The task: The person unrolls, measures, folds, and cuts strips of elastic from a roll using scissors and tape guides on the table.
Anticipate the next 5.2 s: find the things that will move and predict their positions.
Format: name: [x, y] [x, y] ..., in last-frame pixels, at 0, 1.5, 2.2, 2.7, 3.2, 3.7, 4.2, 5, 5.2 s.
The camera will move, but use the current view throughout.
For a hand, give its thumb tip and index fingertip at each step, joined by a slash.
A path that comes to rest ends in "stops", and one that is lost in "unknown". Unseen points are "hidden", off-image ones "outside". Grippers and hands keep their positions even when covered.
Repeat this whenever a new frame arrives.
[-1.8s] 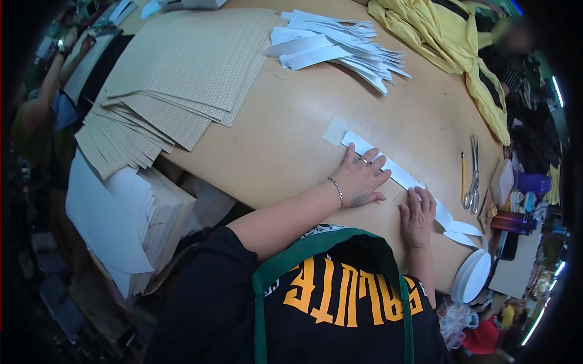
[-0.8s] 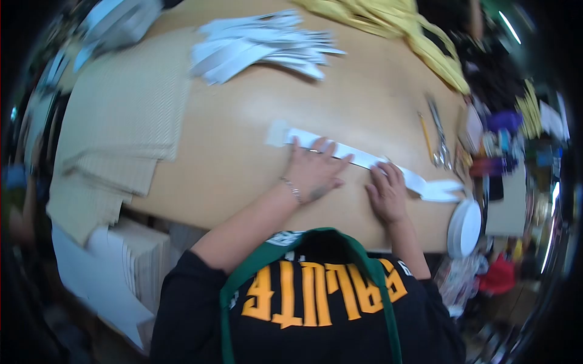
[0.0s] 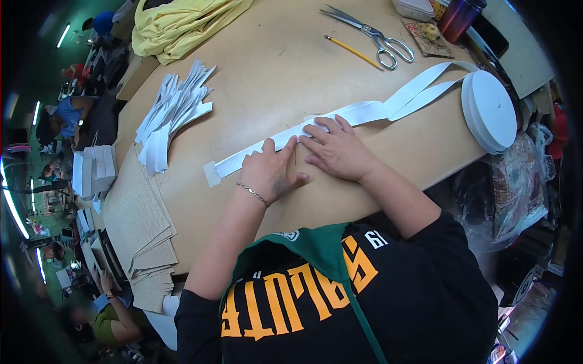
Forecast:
large metal scissors: [373, 35] [396, 132] [341, 207] [344, 208] [416, 93] [324, 40] stops
long white elastic band: [305, 130] [322, 124] [318, 126] [317, 125] [328, 123] [310, 128] [295, 133] [277, 142] [276, 144]
left hand: [305, 179]/[291, 138] [299, 184]/[290, 140] [299, 188]/[290, 139] [298, 189]/[290, 140] [300, 191]/[290, 140] [296, 187]/[277, 142] [293, 180]/[274, 145] [260, 174]/[252, 162] [258, 172]/[253, 163]
right hand: [308, 159]/[303, 137] [398, 162]/[399, 173] [342, 230]/[349, 247] [346, 231]/[351, 250] [417, 144]/[434, 143] [337, 77]/[326, 60] [317, 136]/[305, 126] [308, 140]/[300, 134] [308, 140]/[296, 137]

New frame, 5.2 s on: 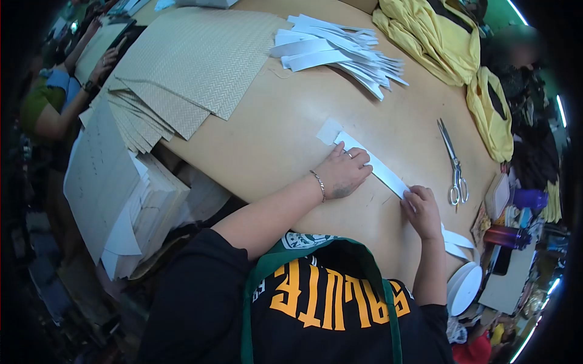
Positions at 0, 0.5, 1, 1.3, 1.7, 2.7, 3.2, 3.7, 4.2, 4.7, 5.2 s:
large metal scissors: [455, 166] [455, 166] [455, 166] [455, 166] [455, 165] [383, 268] [390, 257] [392, 253] [396, 243] stops
long white elastic band: [394, 182] [399, 181] [392, 186] [406, 199] [409, 201] stops
left hand: [361, 179]/[366, 169] [365, 180]/[368, 168] [376, 210]/[394, 186] [383, 217]/[395, 187] [385, 218]/[396, 183] [371, 205]/[379, 171] [372, 205]/[383, 173] [369, 205]/[383, 174] [366, 204]/[380, 173] stops
right hand: [405, 203]/[406, 194] [404, 201]/[404, 194] [406, 203]/[408, 201] [441, 187]/[446, 180] [453, 193]/[456, 187] [371, 295]/[350, 301] [383, 276]/[355, 288] [383, 269]/[358, 282] [384, 259]/[362, 270] [382, 255]/[360, 268] [378, 255]/[357, 268]

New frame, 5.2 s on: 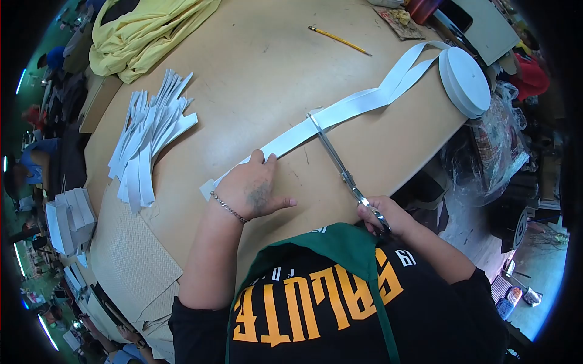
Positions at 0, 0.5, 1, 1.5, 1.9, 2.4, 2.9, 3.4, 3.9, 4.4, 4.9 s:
large metal scissors: [347, 177] [347, 179] [347, 178] [347, 174] [346, 173] [374, 139] [359, 26] [363, 30] stops
long white elastic band: [328, 116] [327, 117] [326, 116] [326, 117] [326, 116] [371, 100] [371, 100] [359, 69] [368, 89] stops
short white elastic strip: hidden hidden hidden hidden hidden [271, 149] [267, 154] [267, 152] [270, 151] [256, 162] [253, 160]
left hand: [290, 204]/[265, 159] [291, 204]/[266, 160] [290, 205]/[266, 161] [291, 206]/[265, 165] [291, 204]/[265, 164] [291, 203]/[266, 164] [293, 199]/[269, 166] [294, 199]/[271, 163] [307, 200]/[288, 153] [307, 199]/[286, 155] [300, 183]/[274, 149]
right hand: [355, 206]/[362, 223] [347, 210]/[360, 224] [350, 206]/[364, 225] [350, 202]/[370, 220] [348, 202]/[369, 218] [394, 187]/[391, 195] [377, 44]/[384, 38] [347, 67]/[343, 52] [322, 172]/[316, 137] [300, 142]/[289, 124] [299, 141]/[292, 127]

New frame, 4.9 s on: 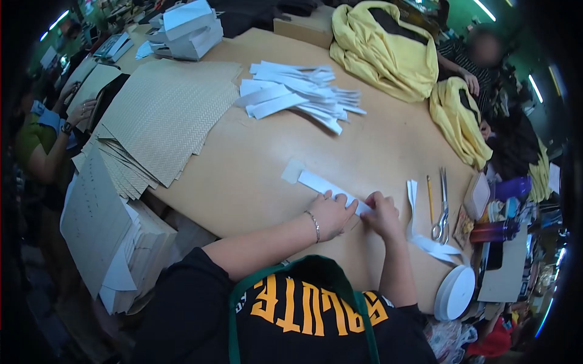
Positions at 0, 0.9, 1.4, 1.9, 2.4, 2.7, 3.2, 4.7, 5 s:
long white elastic band: [415, 238] [431, 244] [425, 258] [420, 267] [394, 260] [381, 254] [380, 253] [347, 215] [344, 208]
short white elastic strip: [334, 191] [345, 101] hidden hidden hidden hidden hidden hidden hidden
left hand: [340, 232]/[353, 202] [348, 131]/[358, 110] [367, 254]/[376, 236] [380, 260]/[381, 257] [312, 255]/[312, 257] [294, 256]/[290, 252] [289, 248]/[283, 251] [337, 192]/[337, 189] [335, 193]/[335, 190]
right hand: [363, 215]/[369, 205] [411, 216]/[417, 213] [399, 251]/[397, 250] [386, 264]/[388, 257] [451, 307]/[443, 301] [454, 297]/[472, 304] [444, 307]/[457, 295] [348, 207]/[346, 209] [350, 208]/[350, 208]

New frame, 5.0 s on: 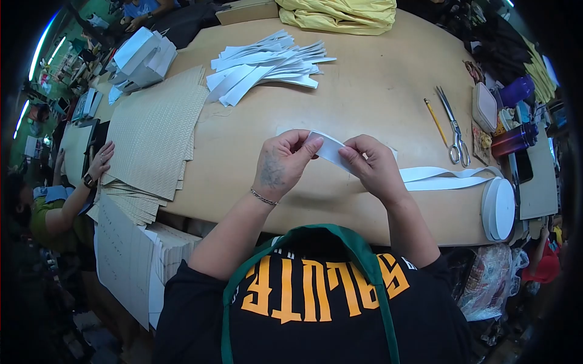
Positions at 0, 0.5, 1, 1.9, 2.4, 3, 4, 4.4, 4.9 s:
long white elastic band: [339, 155] [340, 154] [379, 157] [387, 160] [391, 169] [375, 160] [363, 154] stops
left hand: [318, 140]/[320, 139] [321, 138]/[322, 138] [275, 128]/[278, 131] [306, 140]/[307, 140] [279, 149]/[276, 144] [291, 148]/[287, 143] [291, 148]/[286, 145] [290, 148]/[285, 145] [286, 148]/[281, 143]
right hand: [342, 151]/[344, 152] [342, 153]/[347, 151] [395, 165]/[400, 164] [316, 148]/[314, 136] [308, 142]/[312, 137] [307, 143]/[303, 136] [307, 144]/[299, 138] stops

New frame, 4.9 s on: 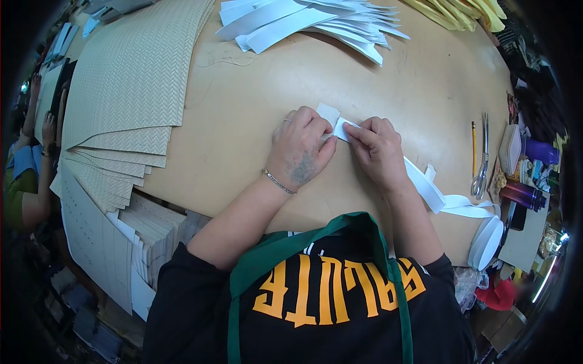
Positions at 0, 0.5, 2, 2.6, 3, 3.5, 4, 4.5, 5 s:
long white elastic band: [421, 181] [421, 181] [407, 170] [422, 174] [421, 171] [423, 172] [427, 174] [420, 170] [414, 168]
left hand: [329, 139]/[324, 131] [331, 141]/[327, 135] [338, 135]/[339, 130] [340, 135]/[340, 131] [338, 136]/[339, 132] [339, 135]/[338, 131] [339, 136]/[339, 132] [337, 135]/[337, 134] [332, 135]/[331, 122]
right hand: [351, 140]/[347, 130] [348, 140]/[348, 129] [401, 190]/[412, 160] [434, 195]/[434, 172] [435, 193]/[436, 176] [358, 184]/[377, 156] [373, 184]/[398, 161] [373, 183]/[388, 155] [339, 168]/[356, 136]

